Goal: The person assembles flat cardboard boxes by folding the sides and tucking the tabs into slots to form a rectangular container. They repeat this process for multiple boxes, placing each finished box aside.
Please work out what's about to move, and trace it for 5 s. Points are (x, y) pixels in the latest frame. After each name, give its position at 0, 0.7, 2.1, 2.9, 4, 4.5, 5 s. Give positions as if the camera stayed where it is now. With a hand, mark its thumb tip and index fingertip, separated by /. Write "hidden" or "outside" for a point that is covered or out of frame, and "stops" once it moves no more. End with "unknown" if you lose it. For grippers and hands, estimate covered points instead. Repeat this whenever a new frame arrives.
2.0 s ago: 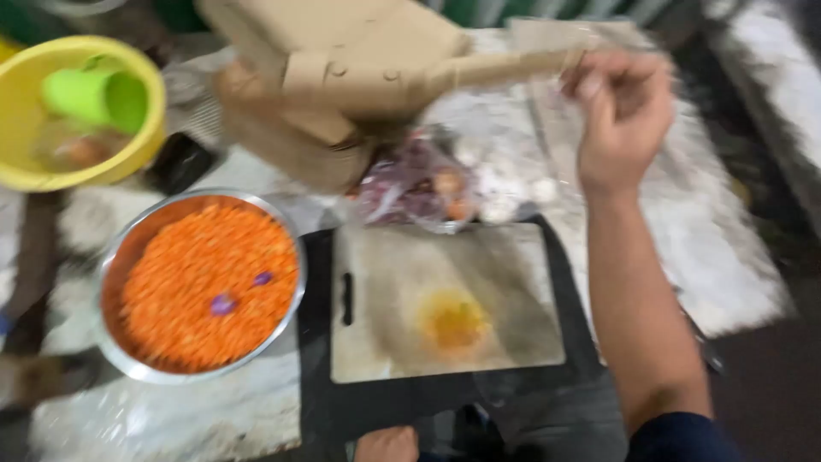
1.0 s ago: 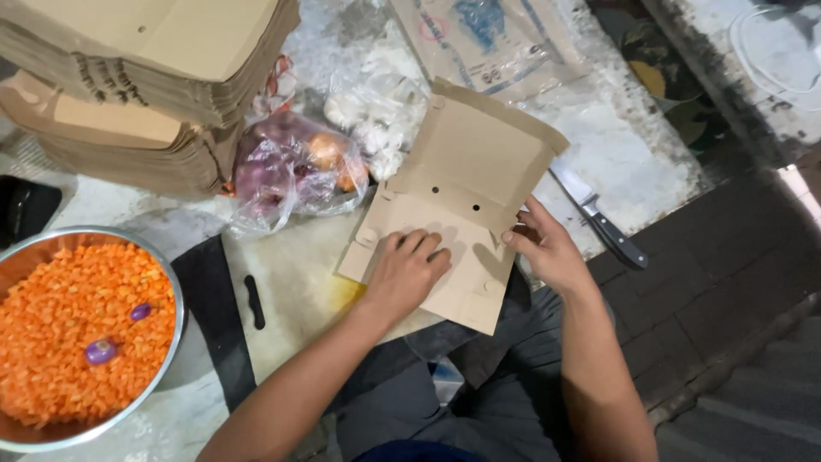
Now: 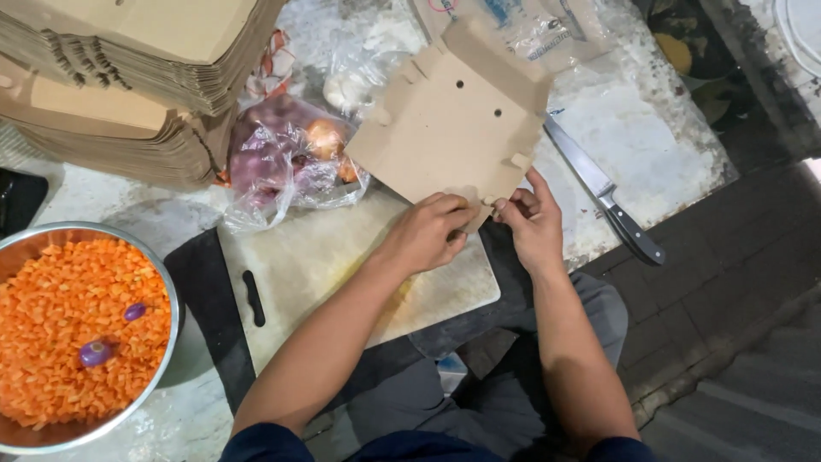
brown cardboard food box: (455, 128) (443, 145) (459, 120) (486, 136) (476, 141) stops
plastic bag of shallots: (293, 160) (293, 160) (293, 160) (293, 160) (150, 189) outside outside
plastic bag of garlic: (357, 80) (357, 80) (357, 80) (357, 80) (357, 80) (393, 31) (231, 92)
left hand: (465, 233)/(474, 218) (480, 211)/(472, 223) (475, 208)/(474, 197) (457, 228)/(460, 212) outside/(57, 135) outside outside
right hand: (500, 201)/(526, 163) (531, 196)/(536, 186) (488, 207)/(504, 197) (533, 196)/(548, 194) (353, 121)/(395, 22) outside outside/(242, 11)

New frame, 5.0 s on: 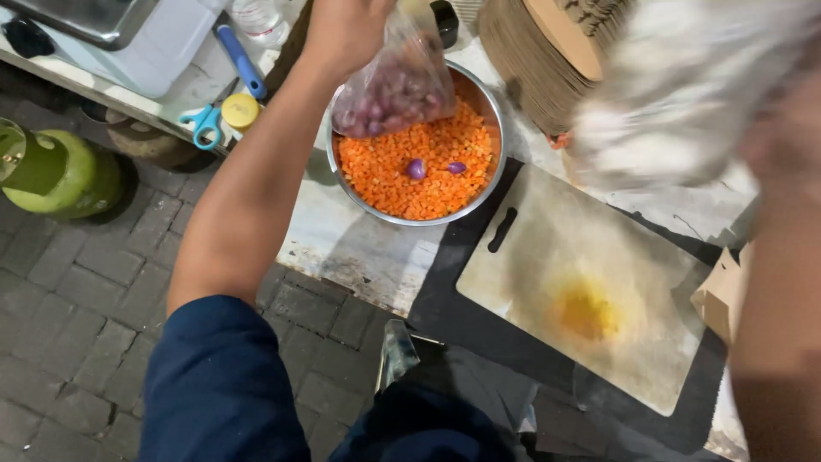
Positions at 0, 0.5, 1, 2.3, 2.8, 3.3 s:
brown cardboard food box: (725, 295) (725, 295) (725, 295) (725, 295) (725, 295) (806, 292)
plastic bag of shallots: (395, 83) (396, 67) (361, 8) stops
plastic bag of garlic: (673, 103) (413, 151) (388, 82) stops
loose brown onion: (680, 187) (680, 187) (598, 131) (352, 126) stops
steel bowl of diced carrots: (417, 144) (417, 144) (410, 156) (370, 106) (382, 100) (382, 100)
left hand: outside/(386, 2) (367, 44)/(346, 12) (354, 174)/(344, 180) (305, 140)/(314, 143) (616, 197)/(608, 180) (714, 329)/(733, 322)
right hand: (811, 48)/(803, 72) (431, 118)/(437, 104) (585, 160)/(620, 119) (511, 300)/(507, 296) unknown

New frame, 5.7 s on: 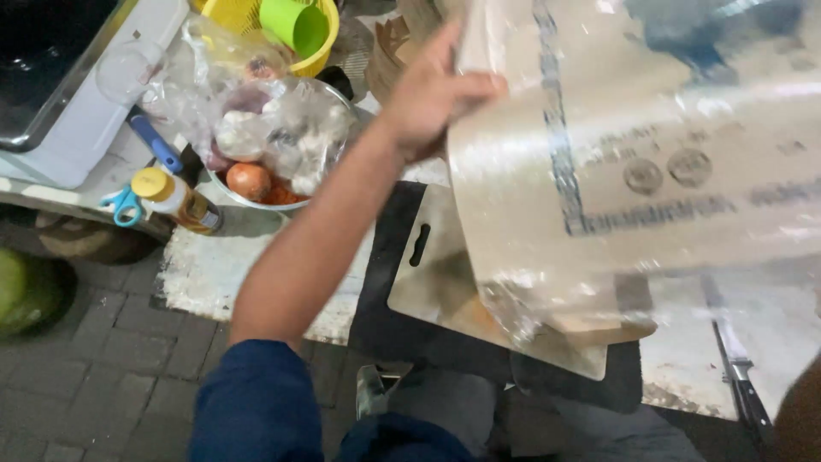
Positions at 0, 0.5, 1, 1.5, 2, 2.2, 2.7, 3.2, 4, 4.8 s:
brown cardboard food box: (603, 327) (603, 327) (603, 327) (575, 289) (708, 319) (699, 326) (703, 271) (618, 245) (643, 208) (656, 213)
plastic pack of brown wrapping paper: (654, 128) (455, 39) (440, 73) stops
left hand: (504, 93)/(498, 33) outside (563, 118)/(554, 125) (572, 224)/(573, 226) (487, 235)/(492, 199) (511, 258)/(516, 226) (609, 286)/(599, 227) (559, 257)/(542, 238) (573, 260)/(568, 221) (596, 279)/(592, 280)

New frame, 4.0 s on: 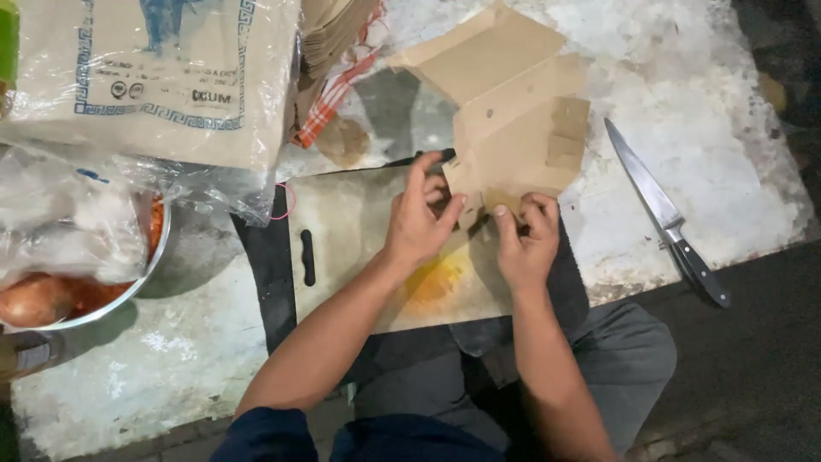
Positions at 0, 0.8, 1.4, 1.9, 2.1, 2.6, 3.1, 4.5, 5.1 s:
brown cardboard food box: (507, 115) (524, 115) (525, 113) (521, 121) (528, 110) (495, 118) (477, 132) (478, 157) (486, 155)
left hand: (462, 201)/(441, 158) (491, 213)/(488, 214) (492, 214)/(488, 217) (490, 213)/(489, 215) (491, 223)/(496, 222) (481, 215)/(462, 204) (424, 190)/(418, 177) (507, 212)/(505, 212) (526, 218)/(521, 219)
right hand: (501, 207)/(508, 221) (510, 222)/(505, 201) (509, 212)/(497, 198) (504, 212)/(496, 198) (502, 214)/(499, 200) (490, 226)/(483, 198) (556, 215)/(585, 200) (520, 214)/(518, 211) (526, 216)/(522, 217)

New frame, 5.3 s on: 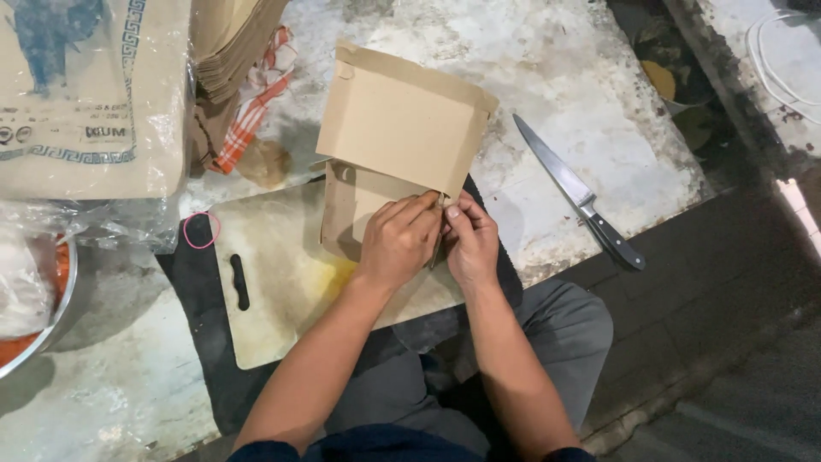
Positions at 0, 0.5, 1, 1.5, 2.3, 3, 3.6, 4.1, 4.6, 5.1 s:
brown cardboard food box: (398, 154) (398, 154) (409, 155) (402, 159) (405, 156) (435, 166) (406, 119) (461, 190) (469, 193) (479, 199)
left hand: (440, 212)/(441, 212) (441, 210)/(440, 198) (443, 215)/(444, 199) (435, 208)/(434, 195) (434, 211)/(428, 205) (398, 196)/(402, 189) (384, 200)/(346, 162) (428, 232)/(440, 221) (435, 239)/(431, 229) (431, 233)/(428, 233)
right hand: (450, 209)/(447, 210) (445, 207)/(442, 212) (449, 211)/(452, 222) (442, 214)/(447, 224) (437, 217)/(443, 199) (476, 207)/(473, 188) (459, 226)/(471, 208) (468, 220)/(489, 193) (462, 223)/(483, 206) (494, 222)/(486, 204)

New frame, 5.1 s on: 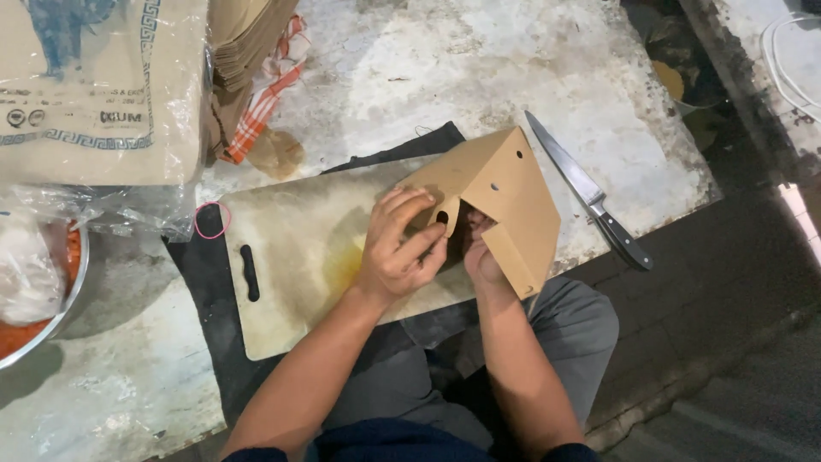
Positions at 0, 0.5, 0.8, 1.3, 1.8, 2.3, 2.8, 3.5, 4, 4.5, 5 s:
brown cardboard food box: (494, 199) (492, 231) (494, 231) (505, 225) (483, 190) (420, 158) (414, 161) (430, 172) (457, 220) (420, 205) (425, 187)
left hand: (447, 232)/(444, 231) (442, 227)/(437, 224) (446, 226)/(441, 224) (451, 228)/(449, 229) (449, 229)/(445, 231) (358, 186)/(365, 163) (364, 176)/(372, 183) (378, 175)/(387, 171) (403, 207)/(388, 147) (485, 286)/(459, 236) (454, 236)/(454, 227)
right hand: (506, 222)/(498, 204) (481, 221)/(478, 208) (466, 228)/(466, 212) (457, 239)/(461, 220) (455, 232)/(456, 218) (455, 274)/(460, 273) (527, 235)/(521, 225) (624, 202)/(590, 165) (505, 209)/(516, 200) (462, 255)/(497, 232) (453, 237)/(471, 232)

